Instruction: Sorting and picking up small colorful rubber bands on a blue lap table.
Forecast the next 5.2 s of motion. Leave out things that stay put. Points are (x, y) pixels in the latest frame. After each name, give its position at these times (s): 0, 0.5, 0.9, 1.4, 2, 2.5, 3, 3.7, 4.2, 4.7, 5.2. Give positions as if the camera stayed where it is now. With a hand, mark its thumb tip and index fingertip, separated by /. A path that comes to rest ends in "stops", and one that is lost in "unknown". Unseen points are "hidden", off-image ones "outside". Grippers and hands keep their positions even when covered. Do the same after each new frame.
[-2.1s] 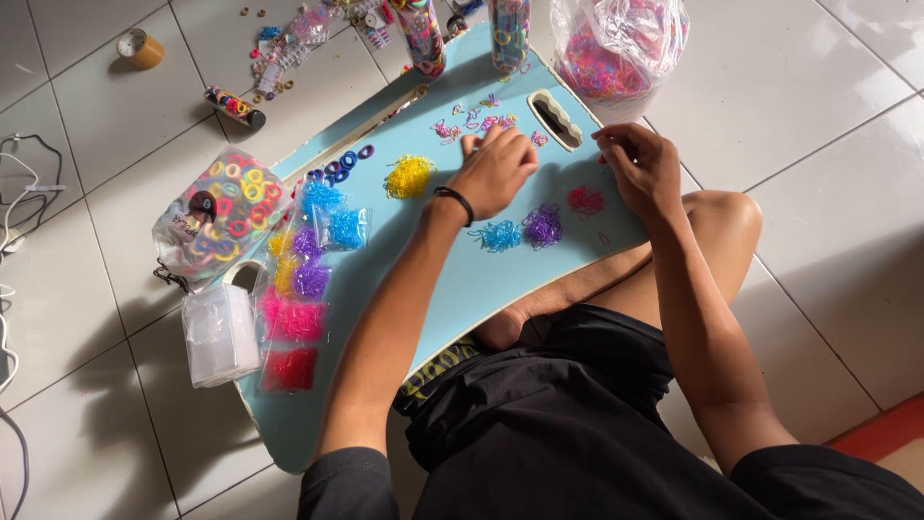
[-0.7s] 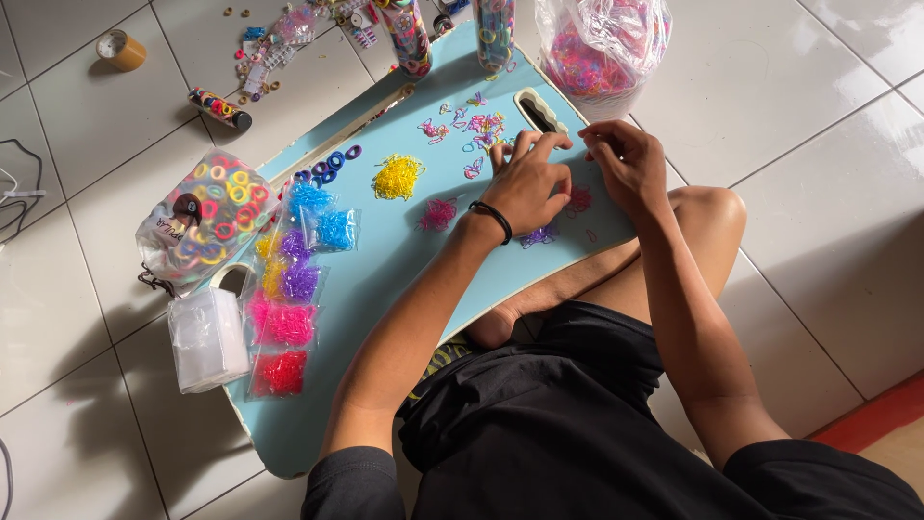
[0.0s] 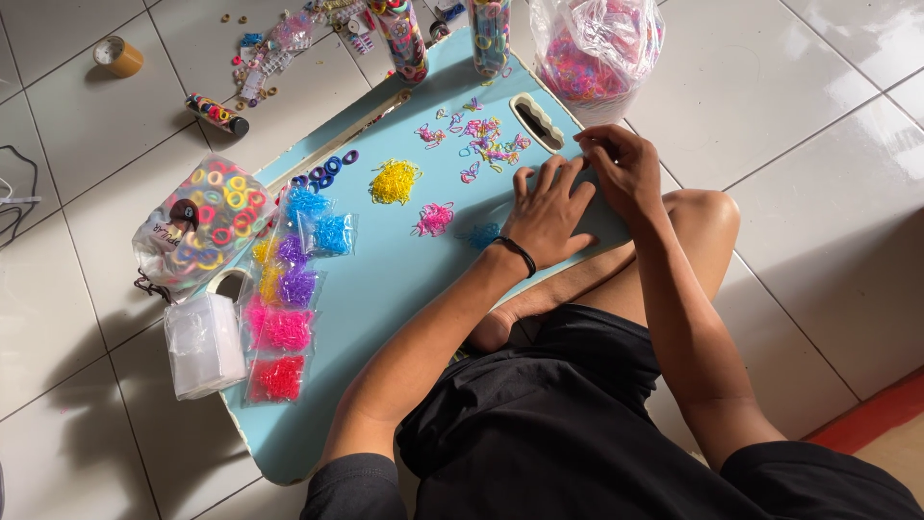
left hand: (587, 233)/(583, 199) (479, 139)/(481, 141) (461, 181)/(461, 179) (465, 179)/(460, 180) (565, 200)/(564, 193) (480, 136)/(485, 132) (462, 177)/(461, 170) (511, 193)/(515, 198) (468, 167)/(466, 166) (471, 162)/(464, 165) (431, 206)/(422, 206)

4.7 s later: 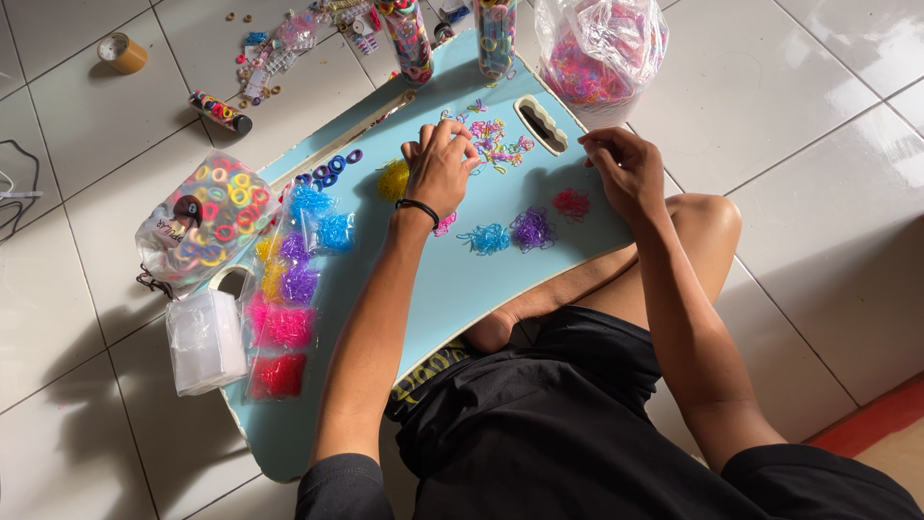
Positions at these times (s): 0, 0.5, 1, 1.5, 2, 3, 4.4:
small bunch of red rubber bands: (589, 162) (588, 162) (589, 162) (588, 162) (588, 163) (589, 162) (571, 208)
left hand: (475, 160)/(468, 163) (434, 203)/(425, 203) (430, 206)/(428, 204) (430, 201)/(426, 202) (431, 210)/(427, 209) (519, 199)/(514, 198) (428, 165)/(437, 151)
right hand: (591, 146)/(583, 139) (589, 145)/(581, 139) (589, 144)/(581, 139) (589, 145)/(581, 139) (589, 145)/(582, 140) (591, 145)/(583, 140) (564, 210)/(556, 202)

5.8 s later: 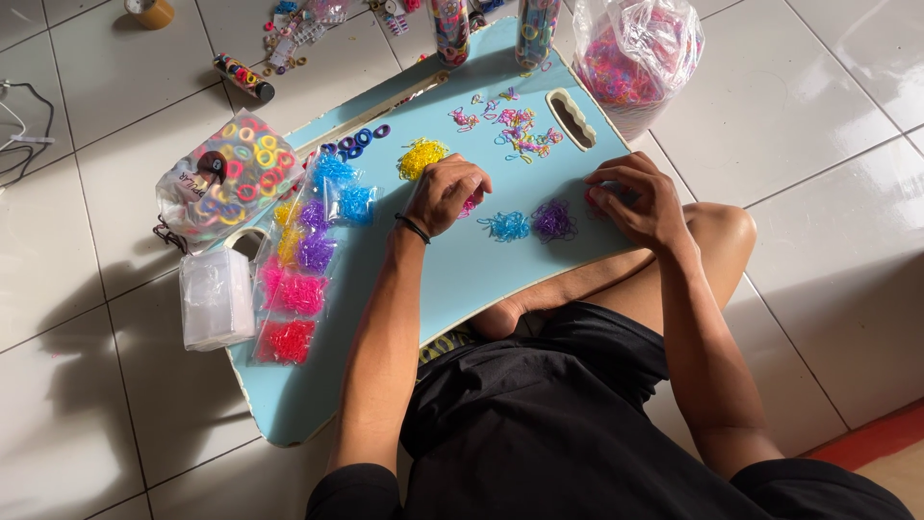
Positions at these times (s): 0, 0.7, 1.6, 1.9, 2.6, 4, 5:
small yellow rubber band: hidden hidden (552, 128) (519, 154) hidden hidden hidden
left hand: (478, 174)/(491, 196) (489, 169)/(495, 169) (487, 167)/(493, 172) (512, 166)/(510, 145) (473, 170)/(473, 172) (528, 129)/(525, 128) (459, 190)/(461, 187)
right hand: (596, 192)/(588, 184) (593, 148)/(588, 136) (562, 124)/(559, 125) (527, 158)/(522, 156) (614, 147)/(611, 139) (618, 151)/(613, 145) (621, 150)/(617, 145)

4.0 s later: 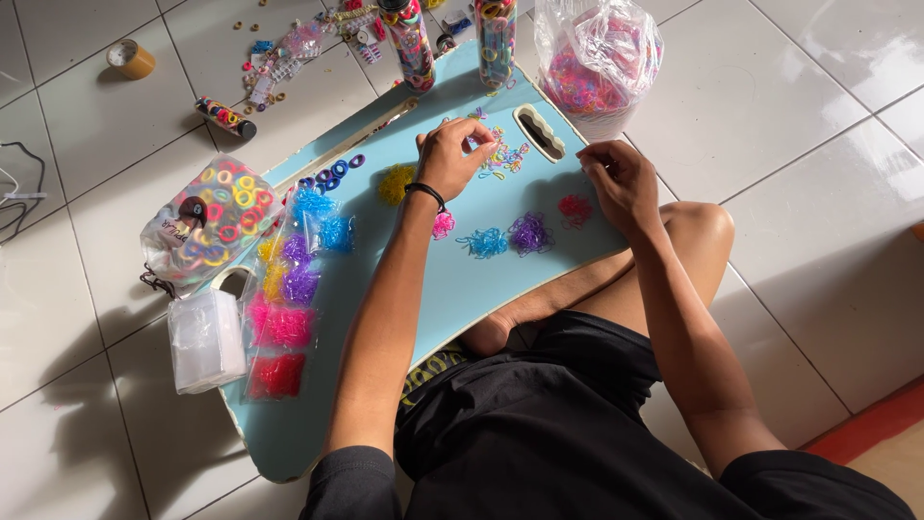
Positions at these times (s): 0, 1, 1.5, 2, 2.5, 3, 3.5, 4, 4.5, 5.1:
left hand: (496, 147)/(493, 146) (434, 212)/(436, 209) (455, 182)/(458, 178) (495, 162)/(490, 161) (462, 174)/(456, 174) (441, 192)/(444, 189) (461, 140)/(458, 138) (470, 137)/(463, 138) stops

